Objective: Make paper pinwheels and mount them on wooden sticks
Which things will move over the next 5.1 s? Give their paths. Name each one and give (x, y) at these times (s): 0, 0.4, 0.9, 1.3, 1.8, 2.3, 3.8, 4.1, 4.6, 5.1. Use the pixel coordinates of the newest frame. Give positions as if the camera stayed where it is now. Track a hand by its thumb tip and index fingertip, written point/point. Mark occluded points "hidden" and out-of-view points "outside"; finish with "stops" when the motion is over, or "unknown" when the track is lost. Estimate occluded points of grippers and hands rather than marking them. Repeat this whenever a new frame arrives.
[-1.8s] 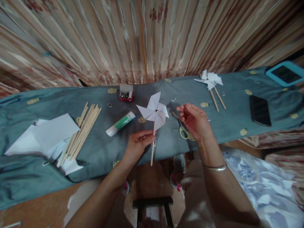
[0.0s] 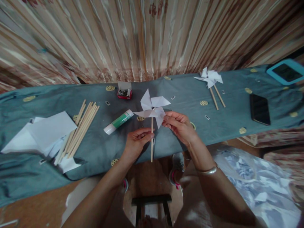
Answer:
right hand: (163, 118)/(162, 117) (160, 120)/(160, 121) (171, 114)/(173, 116) (178, 106)/(176, 107) (171, 112)/(172, 114) (168, 116)/(169, 119) (151, 129)/(154, 136) (167, 118)/(167, 125) (171, 111)/(171, 112) (168, 115)/(170, 117)

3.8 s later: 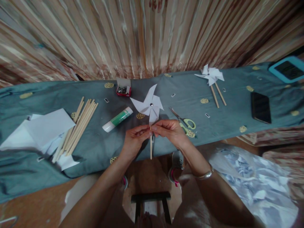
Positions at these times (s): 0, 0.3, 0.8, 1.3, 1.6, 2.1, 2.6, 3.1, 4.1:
white paper pinwheel on wooden stick: (151, 109) (151, 109) (155, 111) (153, 110) (152, 109) (151, 110) (151, 109) (152, 109) (139, 105)
left hand: (156, 132)/(152, 128) (156, 131)/(152, 127) (157, 135)/(153, 130) (156, 133)/(153, 128) (156, 133)/(152, 128) (156, 132)/(152, 128) (156, 132)/(152, 128) (157, 133)/(153, 128) (149, 128)/(146, 123)
right hand: (150, 127)/(153, 134) (166, 115)/(166, 123) (171, 108)/(171, 109) (168, 112)/(170, 114) (166, 115)/(167, 118) (161, 118)/(162, 122) (156, 121)/(159, 126) (152, 121)/(156, 128) (146, 139)/(150, 140)

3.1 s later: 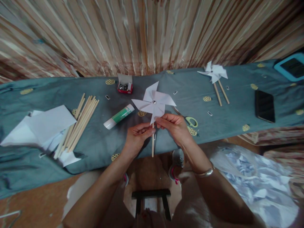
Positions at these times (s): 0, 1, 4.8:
white paper pinwheel on wooden stick: (154, 106) (142, 101) (198, 79)
left hand: (159, 130)/(154, 125) (151, 125)/(147, 121) unknown
right hand: (155, 118)/(158, 125) (147, 136)/(151, 138) (150, 129)/(150, 127)

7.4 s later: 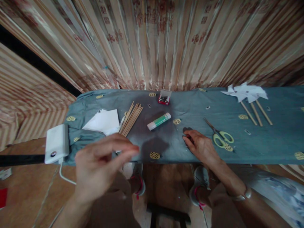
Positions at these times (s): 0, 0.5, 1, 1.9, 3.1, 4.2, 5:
white paper square: (106, 120) (106, 120) (105, 122) (107, 124) (194, 140) (189, 139) (190, 141)
left hand: (107, 193)/(111, 188) (115, 128)/(114, 122) (109, 124)/(110, 123) (100, 120)/(98, 119) (178, 148)/(179, 138) (187, 161)/(190, 148) (179, 150)/(181, 147)
right hand: (185, 137)/(183, 134) (185, 137)/(183, 133) (185, 137)/(183, 134) (186, 137)/(183, 134) (190, 143)/(188, 143) (190, 140)/(190, 142) (192, 152)/(190, 153)

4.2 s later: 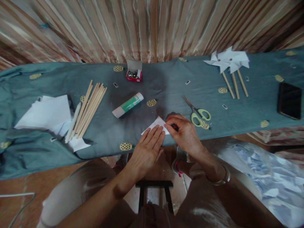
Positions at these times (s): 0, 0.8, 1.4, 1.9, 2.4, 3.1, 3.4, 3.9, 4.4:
left hand: (162, 147)/(165, 133) (151, 138)/(154, 134) (150, 137)/(152, 129) (157, 145)/(163, 135) (161, 148)/(164, 134) (161, 148)/(164, 133) (159, 147)/(164, 133) (147, 152)/(152, 138) (146, 148)/(147, 134)
right hand: (166, 124)/(165, 126) (165, 138)/(164, 140) (166, 132)/(164, 135) (165, 129)/(165, 132) (165, 128)/(166, 131) (165, 125)/(166, 130) (165, 129)/(165, 124) (171, 132)/(174, 117) (167, 134)/(167, 124)

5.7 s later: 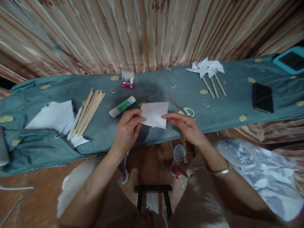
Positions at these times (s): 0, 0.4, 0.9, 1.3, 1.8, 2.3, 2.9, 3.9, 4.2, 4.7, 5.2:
white paper square: (154, 115) (153, 128) (151, 129) (148, 130) (147, 130) (146, 128) (149, 128) stops
left hand: (141, 121)/(146, 120) (147, 135)/(152, 132) (148, 141)/(151, 138) (145, 140)/(145, 127) (146, 143)/(147, 133) (149, 148)/(151, 133) (147, 148)/(151, 134) (138, 151)/(145, 138) (140, 149)/(147, 139) (133, 151)/(143, 142) (133, 151)/(138, 148)
right hand: (169, 121)/(161, 120) (165, 134)/(157, 128) (161, 132)/(159, 134) (150, 125)/(150, 128) (148, 125)/(149, 126) (149, 124)/(148, 126) (153, 128)/(155, 118) (157, 130)/(158, 114) (163, 125)/(163, 112) (162, 126)/(165, 112) (168, 119)/(166, 111)

